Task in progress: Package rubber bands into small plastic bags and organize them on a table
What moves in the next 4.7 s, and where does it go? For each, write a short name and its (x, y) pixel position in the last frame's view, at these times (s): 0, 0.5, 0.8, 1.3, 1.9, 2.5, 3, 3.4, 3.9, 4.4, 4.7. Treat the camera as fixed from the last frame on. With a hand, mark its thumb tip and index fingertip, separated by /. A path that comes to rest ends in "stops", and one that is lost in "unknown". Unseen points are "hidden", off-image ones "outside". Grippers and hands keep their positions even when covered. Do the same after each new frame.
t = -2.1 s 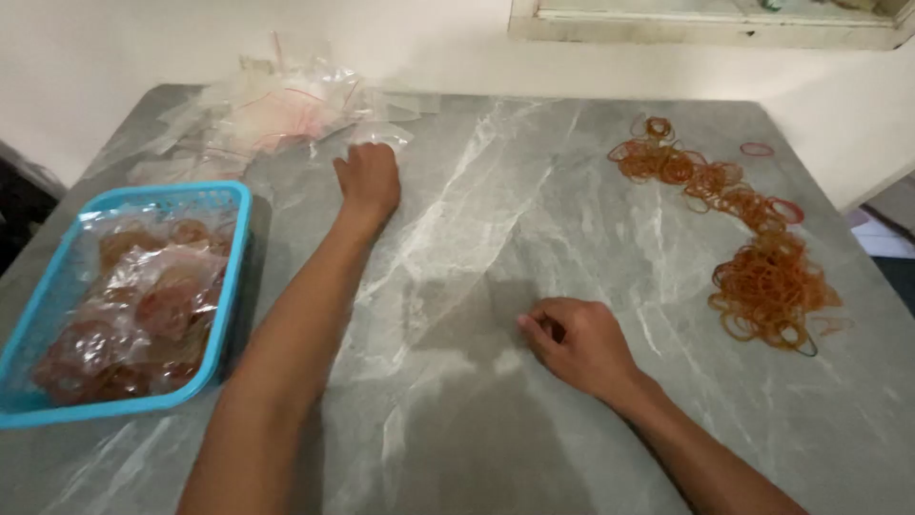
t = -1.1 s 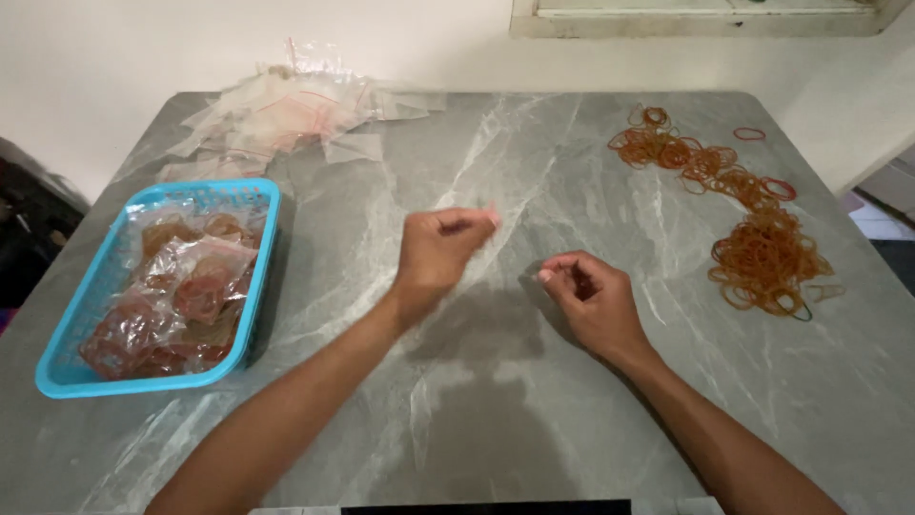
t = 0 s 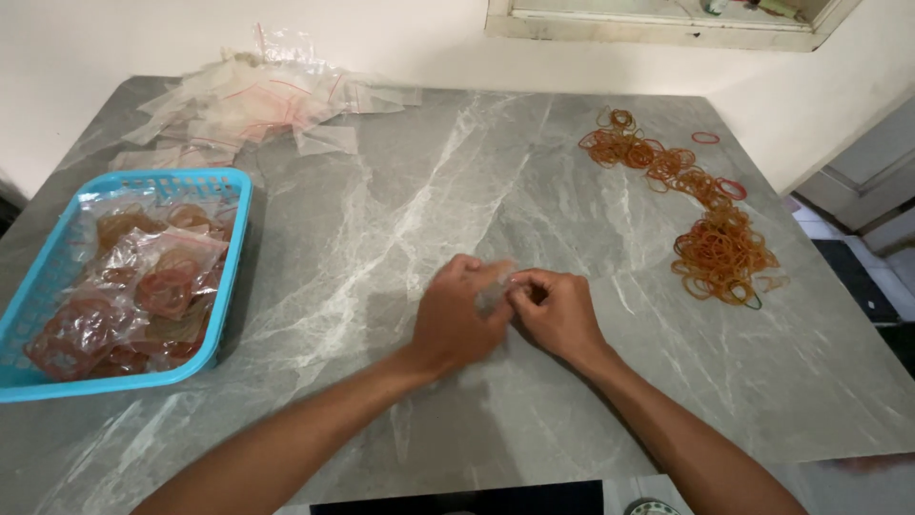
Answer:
small clear zip bag: (495, 292) (499, 297) (500, 289) (502, 302) (489, 291) (488, 290) (492, 293) (499, 298) (498, 294) (442, 254) (435, 250)
left hand: (507, 302)/(509, 277) (506, 304)/(504, 282) (506, 302)/(502, 269) (518, 306)/(523, 271) (510, 288)/(505, 247) (500, 280)/(504, 261) (506, 279)/(507, 272) (510, 292)/(521, 272) (513, 310)/(516, 260) (466, 262)/(439, 241) (448, 262)/(432, 223)
right hand: (517, 290)/(510, 284) (509, 301)/(504, 282) (516, 275)/(519, 257) (486, 322)/(489, 308) (487, 327)/(478, 283) (471, 342)/(478, 315) (460, 344)/(482, 312) (458, 344)/(490, 321) (462, 340)/(496, 318) (641, 209)/(635, 207) (650, 187)/(651, 182)

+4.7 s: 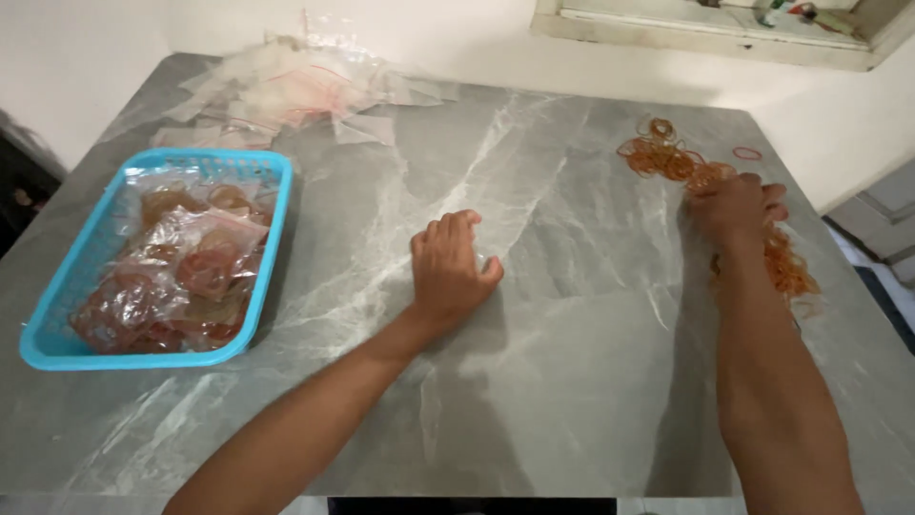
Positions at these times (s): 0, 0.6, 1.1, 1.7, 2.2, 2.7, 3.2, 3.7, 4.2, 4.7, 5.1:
small clear zip bag: (476, 250) (465, 246) (467, 244) (469, 244) (468, 246) (470, 245) (460, 237) (451, 228) stops
tan rubber band: hidden hidden hidden hidden hidden hidden hidden (724, 207) (668, 199) (509, 286) (508, 298)
left hand: (488, 263)/(476, 223) (472, 246)/(469, 231) (471, 253)/(473, 225) (468, 252)/(476, 235) (472, 253)/(475, 229) (475, 256)/(476, 228) (467, 254)/(453, 205) (473, 237)/(443, 195) (476, 248)/(434, 242) (472, 255)/(446, 225) (478, 256)/(456, 227)
right hand: (695, 202)/(695, 196) (526, 272)/(525, 267) (686, 188)/(714, 172) (701, 185)/(693, 171) (596, 210)/(590, 201) (494, 308)/(493, 299) (735, 212)/(725, 200) (725, 198)/(731, 193) (675, 197)/(680, 203) (507, 309)/(502, 296) (644, 228)/(653, 219)

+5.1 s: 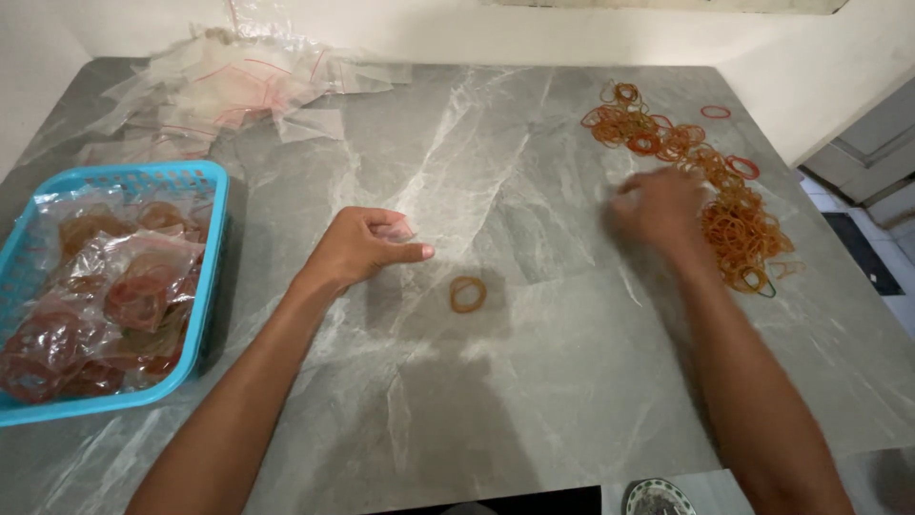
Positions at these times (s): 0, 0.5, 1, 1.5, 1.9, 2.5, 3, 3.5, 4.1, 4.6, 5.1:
tan rubber band: hidden hidden hidden (700, 158) (493, 264) (457, 299) hidden hidden hidden hidden hidden
left hand: (429, 254)/(407, 224) (434, 254)/(409, 225) (436, 255)/(409, 251) (427, 220)/(412, 227) (432, 252)/(418, 236) (425, 267)/(408, 228) (427, 258)/(416, 226) stops
right hand: (608, 203)/(618, 192) (702, 171)/(726, 186) (733, 155)/(745, 161) (735, 135)/(721, 137) (502, 271)/(499, 265) (631, 211)/(632, 202) (667, 175)/(679, 177) (473, 284)/(470, 282) (696, 185)/(704, 173) (723, 184)/(717, 184) (724, 174)/(724, 167)

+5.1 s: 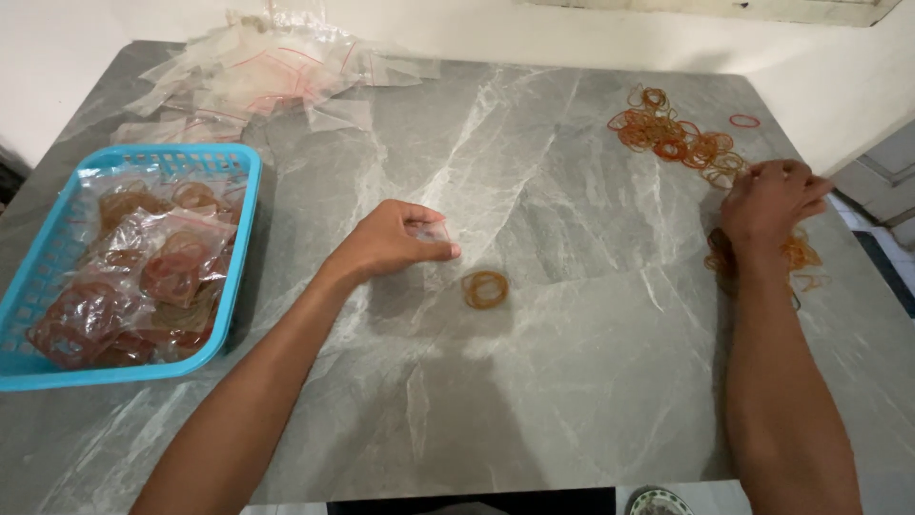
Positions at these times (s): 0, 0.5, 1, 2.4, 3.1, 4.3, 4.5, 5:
tan rubber band: hidden (562, 216) (491, 285) hidden hidden hidden hidden hidden
tan rubber band: hidden hidden hidden (651, 184) (696, 202) (486, 289) (492, 292) hidden
right hand: (752, 183)/(752, 177) (570, 229)/(573, 224) (509, 285)/(509, 278) (659, 176)/(656, 177) (567, 222)/(568, 218) (493, 303)/(499, 298) (501, 297)/(501, 288) (740, 213)/(751, 222)

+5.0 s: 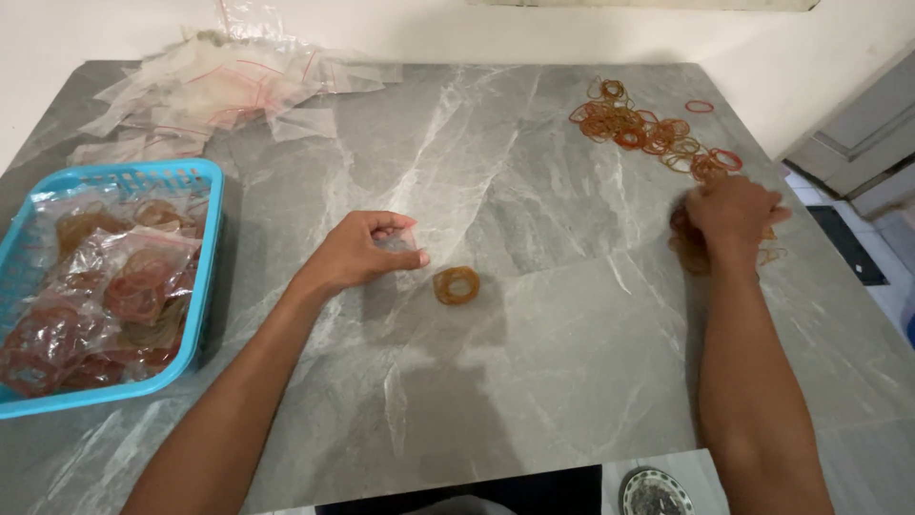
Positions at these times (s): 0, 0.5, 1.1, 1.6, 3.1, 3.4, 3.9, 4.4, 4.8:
small clear zip bag: (396, 239) (399, 238) (398, 242) (399, 241) (400, 236) (401, 236) (404, 234) (407, 251) (406, 254)
tan rubber band: hidden hidden hidden hidden hidden hidden (696, 161) (472, 262) hidden
left hand: (426, 260)/(415, 227) (429, 260)/(416, 226) (433, 268)/(416, 231) (430, 265)/(413, 230) (427, 253)/(416, 226) (429, 253)/(418, 228) (431, 250)/(425, 225) (429, 278)/(412, 227) (434, 281)/(412, 234)
right hand: (699, 195)/(711, 203) (738, 159)/(732, 154) (492, 260)/(482, 248) (517, 243)/(510, 235) (751, 206)/(770, 209) (765, 215)/(780, 215) (706, 159)/(702, 151) (492, 260)/(487, 246) (482, 272)/(480, 263)

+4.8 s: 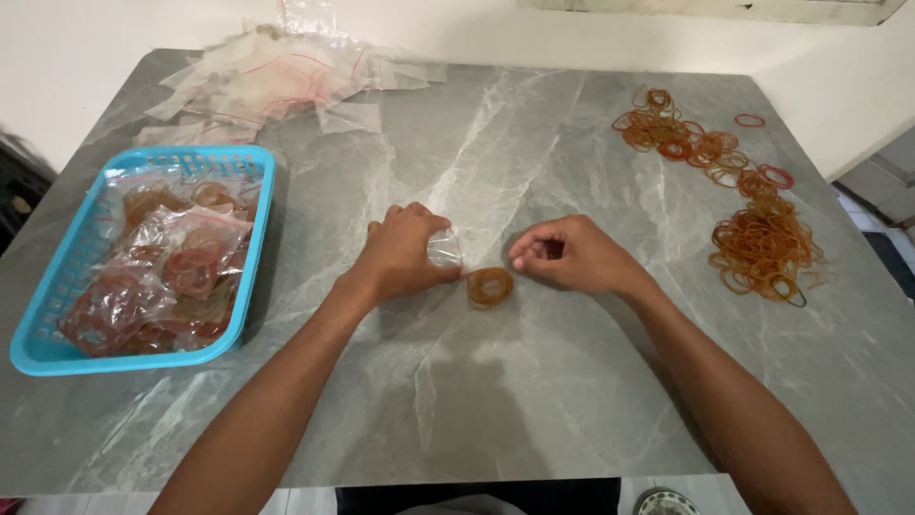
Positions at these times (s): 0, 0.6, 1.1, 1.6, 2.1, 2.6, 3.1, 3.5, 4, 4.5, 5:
small clear zip bag: (443, 249) (442, 241) (461, 250) (474, 255) (477, 257) (469, 250) (449, 243) (456, 249) (475, 259) (473, 261) (466, 261)
tan rubber band: hidden (495, 276) (512, 245) (500, 247) (480, 258) (464, 254) (445, 248) (452, 253) hidden hidden hidden
tan rubber band: hidden hidden hidden hidden hidden hidden (488, 281) (513, 243) (486, 263) (475, 264) (465, 262)
left hand: (469, 277)/(449, 230) (466, 266)/(477, 211) (488, 276)/(492, 216) (491, 291)/(498, 232) (496, 283)/(497, 227) (485, 278)/(484, 221) (472, 271)/(470, 218) (480, 277)/(479, 220) (492, 292)/(494, 233) (488, 282)/(498, 238) (495, 273)/(497, 237)
right hand: (518, 272)/(516, 263) (510, 274)/(504, 269) (532, 246)/(522, 237) (523, 252)/(515, 240) (507, 268)/(495, 247) (521, 256)/(516, 233) (505, 287)/(501, 283) (532, 249)/(528, 246) (507, 267)/(507, 267) (494, 283)/(470, 269) (489, 316)/(466, 267)

